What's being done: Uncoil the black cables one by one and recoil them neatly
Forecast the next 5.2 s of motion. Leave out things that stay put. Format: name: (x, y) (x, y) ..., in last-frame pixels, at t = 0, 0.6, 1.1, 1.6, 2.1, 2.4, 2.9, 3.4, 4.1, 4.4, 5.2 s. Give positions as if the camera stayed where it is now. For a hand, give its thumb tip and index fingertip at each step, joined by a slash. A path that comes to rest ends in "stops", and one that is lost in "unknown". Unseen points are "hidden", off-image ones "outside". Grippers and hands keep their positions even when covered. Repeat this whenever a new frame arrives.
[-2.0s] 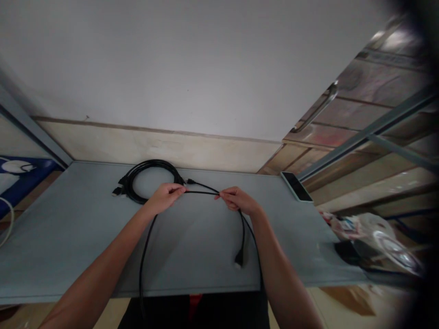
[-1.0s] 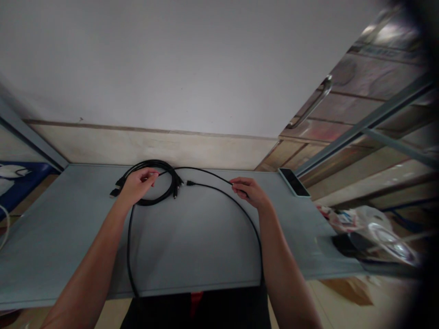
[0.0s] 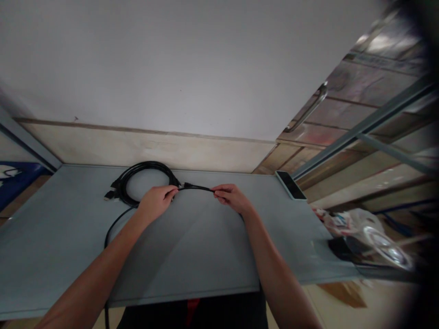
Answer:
single black cable: (197, 188) (197, 192) (200, 185) (200, 175) (188, 159) (189, 161) (197, 171) (207, 187) (199, 212) (196, 233) (197, 231)
left hand: (178, 192)/(181, 191) (179, 195)/(181, 196) (173, 192)/(175, 195) (164, 184)/(165, 187) (159, 180)/(163, 174) (159, 180)/(163, 175) (171, 184)/(174, 182) (180, 193)/(180, 198) (177, 185)/(179, 189) (184, 192)/(181, 199) (178, 189)/(179, 196)
right hand: (216, 193)/(212, 192) (219, 195)/(214, 192) (238, 180)/(234, 180) (257, 173)/(253, 174) (224, 197)/(217, 200) (219, 199)/(216, 203) (225, 183)/(225, 191) (245, 173)/(241, 178) (204, 202)/(199, 205) (211, 191)/(207, 194) (217, 186)/(213, 190)

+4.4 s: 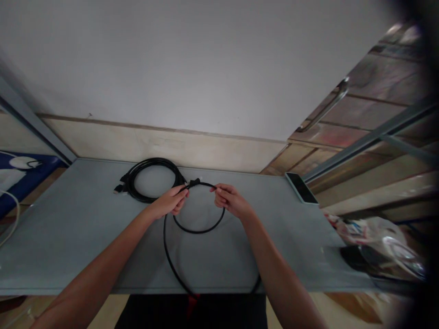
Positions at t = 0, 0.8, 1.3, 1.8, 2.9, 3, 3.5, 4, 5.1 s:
single black cable: (200, 230) (201, 229) (201, 238) (204, 231) (200, 220) (197, 220) (198, 228) (198, 214) (207, 217)
left hand: (189, 190)/(186, 197) (183, 187)/(184, 194) (196, 202)/(193, 209) (189, 192)/(187, 196) (183, 192)/(186, 190) (182, 192)/(186, 190) (189, 194)/(192, 191) (184, 191)/(186, 188) (185, 196)/(187, 199)
right hand: (216, 189)/(212, 192) (223, 185)/(218, 189) (197, 206)/(192, 204) (215, 189)/(212, 186) (216, 184)/(214, 189) (214, 186)/(213, 190) (207, 190)/(204, 194) (220, 181)/(214, 183) (223, 183)/(221, 187)

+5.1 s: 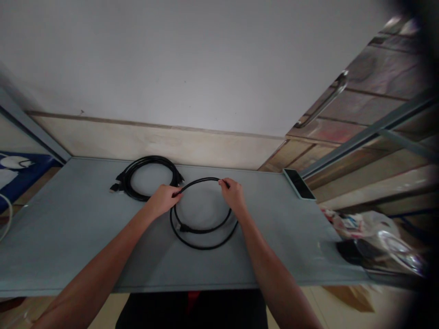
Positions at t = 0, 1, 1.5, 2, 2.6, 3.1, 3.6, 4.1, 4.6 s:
single black cable: (204, 215) (204, 223) (206, 218) (204, 211) (195, 233) (196, 245) (198, 218) (197, 227) (199, 215)
left hand: (182, 194)/(184, 196) (187, 199)/(184, 204) (187, 202)/(186, 192) (185, 189)/(185, 185) (189, 196)/(189, 190) (190, 209)/(198, 186) (190, 193)/(191, 191) (188, 196)/(195, 193) (187, 187)/(189, 190)
right hand: (220, 180)/(219, 184) (213, 185)/(212, 189) (219, 180)/(218, 182) (220, 180)/(218, 182) (198, 197)/(193, 198) (191, 208)/(184, 207) (209, 186)/(208, 187) (200, 197)/(196, 193) (211, 184)/(214, 192)

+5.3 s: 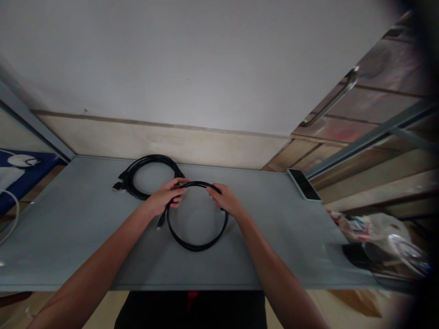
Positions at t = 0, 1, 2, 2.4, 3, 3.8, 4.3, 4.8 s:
single black cable: (197, 217) (173, 185) (155, 175) hidden hidden hidden hidden hidden
left hand: (187, 190)/(188, 183) (150, 170)/(154, 161) (139, 164)/(138, 163) (144, 167)/(140, 164) (152, 161)/(151, 160) stops
right hand: (207, 187)/(212, 195) (193, 168)/(192, 163) (175, 165)/(172, 163) (170, 164)/(174, 164) (167, 161)/(170, 159) stops

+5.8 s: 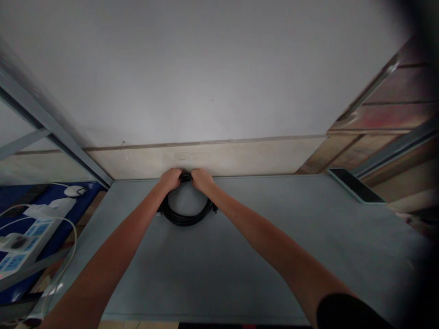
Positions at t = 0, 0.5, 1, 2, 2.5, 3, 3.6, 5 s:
bundle of coiled black cables: (186, 198) (187, 199) (187, 200) (187, 200) (187, 199) (187, 199) (213, 201) (236, 259)
right hand: (194, 178)/(193, 177) (194, 179)/(193, 177) (193, 179)/(192, 177) (193, 179)/(191, 177) (194, 178)/(192, 177) (197, 182)/(199, 177) (225, 182)/(226, 179) (276, 240)/(264, 228)

